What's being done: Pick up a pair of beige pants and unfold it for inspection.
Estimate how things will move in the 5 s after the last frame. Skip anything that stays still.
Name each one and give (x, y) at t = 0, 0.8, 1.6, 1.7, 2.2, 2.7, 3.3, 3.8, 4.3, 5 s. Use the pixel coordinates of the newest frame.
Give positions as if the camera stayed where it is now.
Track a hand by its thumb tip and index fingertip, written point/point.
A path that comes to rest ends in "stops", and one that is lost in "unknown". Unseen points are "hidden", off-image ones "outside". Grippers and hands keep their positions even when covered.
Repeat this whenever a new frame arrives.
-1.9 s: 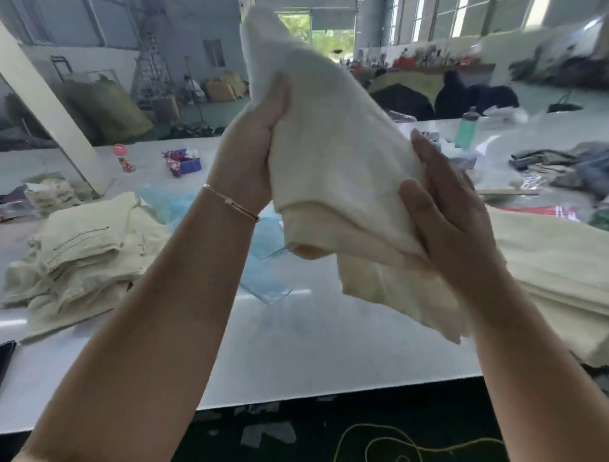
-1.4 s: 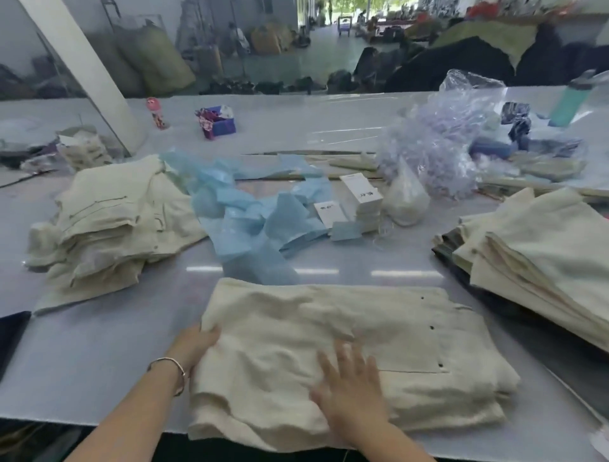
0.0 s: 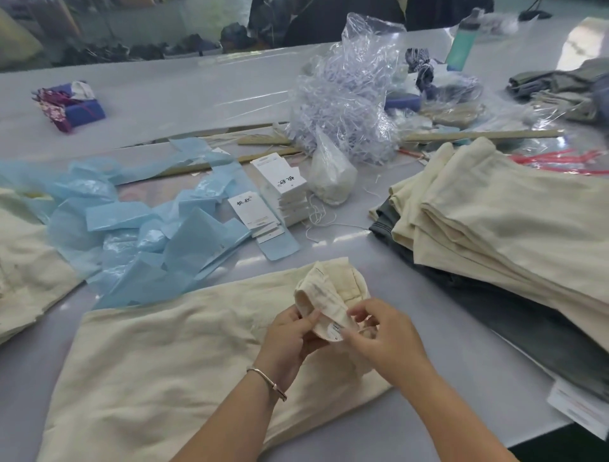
beige pants: (214, 367) (225, 376) (255, 326) stops
small bunch of white hang tags: (257, 217) (257, 217) (257, 217) (257, 217) (257, 217) (241, 209) (239, 180) (235, 191) (231, 204) (231, 204)
white hang tag: (253, 211) (253, 211) (253, 211) (253, 211) (253, 211) (240, 207) (240, 179) (234, 188) (228, 199) (228, 199)
left hand: (320, 310)/(331, 307) (334, 326)/(341, 317) (205, 256)/(191, 209) (182, 253)/(181, 211) (205, 234)/(214, 221) (248, 231)/(252, 222) (244, 218)/(248, 196) unknown
right hand: (342, 328)/(348, 319) (363, 324)/(365, 309) (260, 262)/(271, 242) (276, 247)/(301, 233) (264, 241)/(265, 232) (272, 248)/(270, 236) (238, 273)/(228, 262) unknown

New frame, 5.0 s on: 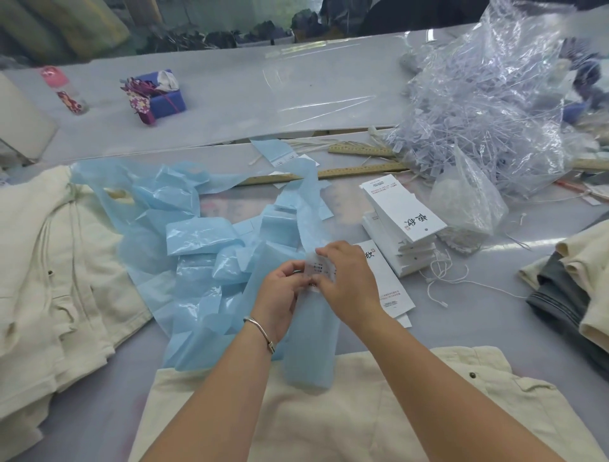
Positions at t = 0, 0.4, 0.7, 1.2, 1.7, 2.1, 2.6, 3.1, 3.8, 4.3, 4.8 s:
long blue label backing strip: (243, 257) (241, 256) (240, 257) (237, 253) (227, 261) stops
white hang tag: (386, 280) (386, 280) (386, 280) (386, 280) (386, 280) (386, 280) (386, 280) (384, 279) (382, 289) (422, 282) (425, 283)
small white sticker label: (318, 270) (316, 279) (318, 279) (312, 278) (389, 289) (379, 291) (341, 257) (339, 247) hidden hidden hidden
left hand: (314, 280)/(319, 269) (307, 257)/(309, 262) (304, 259)/(304, 261) (292, 259)/(292, 258) (335, 268)/(333, 263) (360, 295)/(359, 294) (325, 277)/(328, 260) (331, 285)/(334, 254) (345, 295)/(333, 245) (373, 280)/(337, 228) (377, 277)/(330, 234)
right hand: (314, 272)/(317, 249) (313, 269)/(311, 256) (315, 268)/(314, 260) (324, 267)/(319, 265) (406, 306)/(415, 294) (401, 309)/(401, 298) (361, 295)/(395, 281) (359, 313)/(379, 308) (382, 305)/(373, 299) (375, 299)/(378, 302) (377, 292)/(381, 289)

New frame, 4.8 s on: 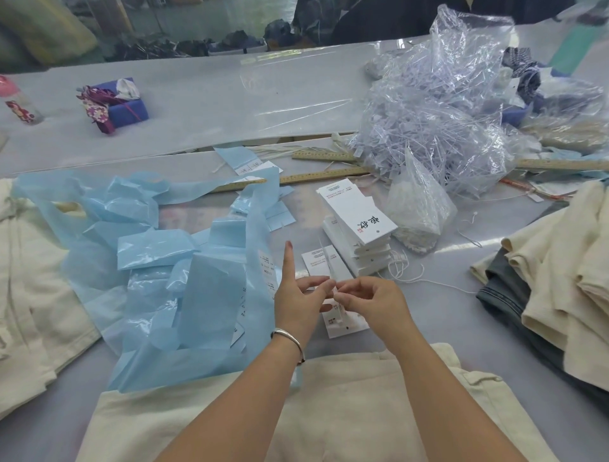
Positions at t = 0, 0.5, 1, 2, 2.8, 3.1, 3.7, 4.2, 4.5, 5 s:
white hang tag: (343, 286) (348, 322) hidden hidden hidden hidden hidden hidden hidden outside
small white sticker label: hidden hidden hidden outside outside outside outside outside (461, 444) (373, 410)
left hand: (333, 281)/(287, 241) (334, 263)/(274, 228) (311, 363)/(245, 298) outside outside outside outside outside/(410, 413) (458, 448)/(425, 407) (358, 379)/(360, 399)
right hand: (333, 296)/(336, 293) (360, 288)/(357, 296) (335, 415)/(337, 434) outside/(422, 436) outside outside outside/(444, 445) (463, 444)/(455, 410) (455, 386)/(455, 386) (404, 310)/(411, 296)

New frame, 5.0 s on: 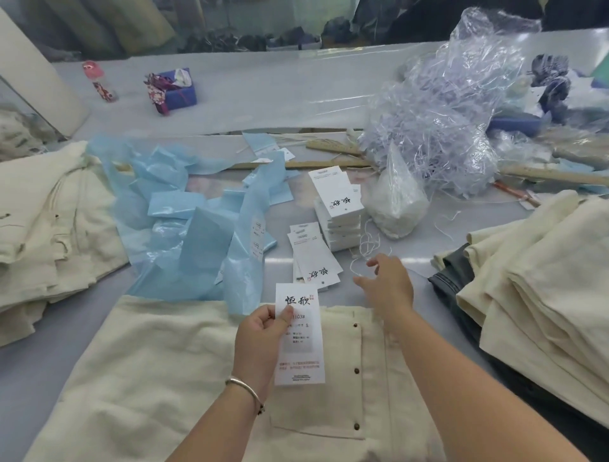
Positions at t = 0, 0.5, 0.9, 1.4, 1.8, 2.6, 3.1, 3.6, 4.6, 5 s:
white hang tag: (299, 333) (296, 328) (301, 340) (261, 403) (230, 423) (245, 444) (250, 454) outside (390, 409) (517, 349)
small white sticker label: (299, 331) (295, 326) (301, 340) (261, 403) (232, 428) (246, 448) (251, 457) outside (382, 408) (516, 356)
thin white tag string: (366, 259) (358, 259) (324, 362) (283, 381) (303, 347) (290, 361) (297, 371) (293, 387) (403, 345) (524, 272)
left hand: (292, 308)/(291, 323) (285, 306)/(308, 308) (296, 314)/(304, 327) (266, 370)/(276, 385) (245, 397)/(232, 395) (258, 404)/(281, 370) (262, 412)/(284, 374) (277, 422)/(301, 398) (394, 339)/(398, 337) (374, 330)/(379, 321)
right hand: (356, 275)/(365, 266) (348, 272)/(350, 275) (322, 357)/(324, 365) (264, 373)/(260, 366) (306, 352)/(306, 360) (297, 358)/(293, 381) (307, 368)/(302, 389) (300, 374)/(300, 392) (411, 345)/(411, 352) (534, 245)/(532, 252)

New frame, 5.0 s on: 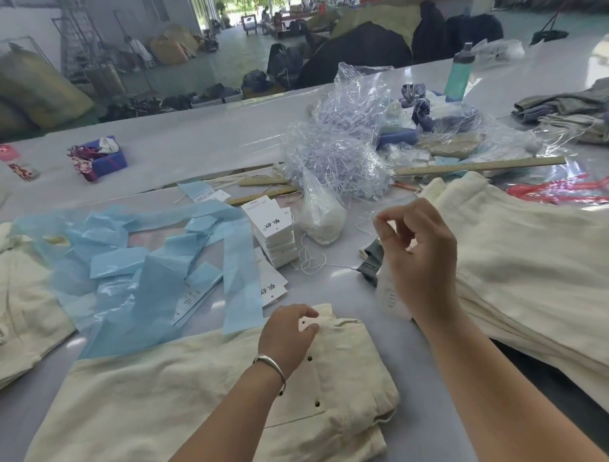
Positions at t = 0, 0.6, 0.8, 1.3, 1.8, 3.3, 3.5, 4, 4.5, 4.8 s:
beige pants: (219, 395) (219, 395) (219, 395) (219, 395) (219, 395) (219, 395) (219, 395) (219, 395) (219, 395) (236, 422)
white hang tag: (390, 291) (378, 302) (394, 314) (377, 308) (375, 314) (350, 315) (351, 316) (364, 321) (389, 326) (389, 326)
small white sticker label: (390, 295) hidden hidden hidden hidden hidden hidden hidden hidden (368, 330)
thin white tag string: (383, 238) (348, 315) (344, 310) (336, 310) (339, 312) (340, 315) (341, 315) (344, 314) hidden hidden
left hand: (317, 321)/(319, 313) (345, 310)/(341, 316) (337, 307)/(340, 313) (335, 306)/(335, 308) (336, 306)/(332, 313) (338, 314)/(339, 316) (338, 316)/(339, 318) (342, 318)/(336, 319) (303, 321)/(297, 319) (127, 409)/(95, 398)
right hand: (381, 218)/(380, 223) (348, 318)/(349, 322) (347, 308)/(347, 319) (340, 308)/(333, 310) (340, 309)/(336, 307) (342, 316)/(339, 314) (342, 316)/(340, 315) (342, 317)/(341, 317) (318, 316)/(321, 300) (252, 374)/(289, 307)

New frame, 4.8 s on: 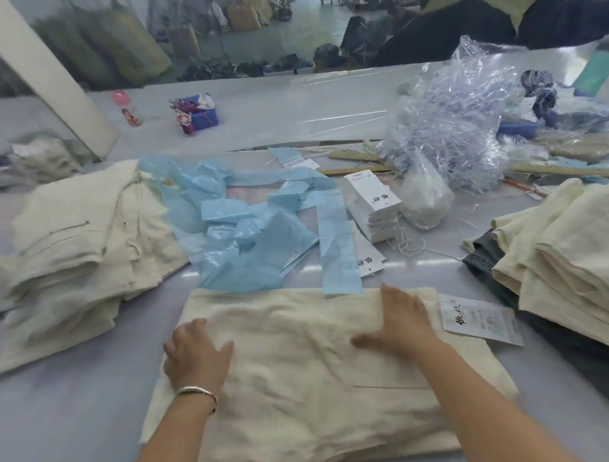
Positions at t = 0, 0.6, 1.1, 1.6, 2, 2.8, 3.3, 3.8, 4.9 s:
beige pants: (319, 376) (297, 424) outside outside outside (559, 265) hidden hidden hidden
beige pants: (71, 219) (71, 219) (71, 219) (71, 219) (71, 219) (71, 219) (79, 234) (97, 233) (119, 287)
white hang tag: (481, 320) (467, 353) hidden hidden hidden hidden hidden hidden hidden
small white sticker label: (481, 320) (454, 362) hidden hidden hidden hidden hidden hidden hidden
left hand: (232, 341)/(204, 325) (212, 401)/(192, 371) (507, 266)/(458, 214) outside outside (233, 256)/(228, 271) outside outside outside/(9, 285)
right hand: (349, 337)/(384, 281) (338, 374)/(358, 363) outside outside outside (326, 292)/(340, 294) (64, 256)/(88, 245) (37, 231)/(55, 226) (41, 265)/(40, 259)

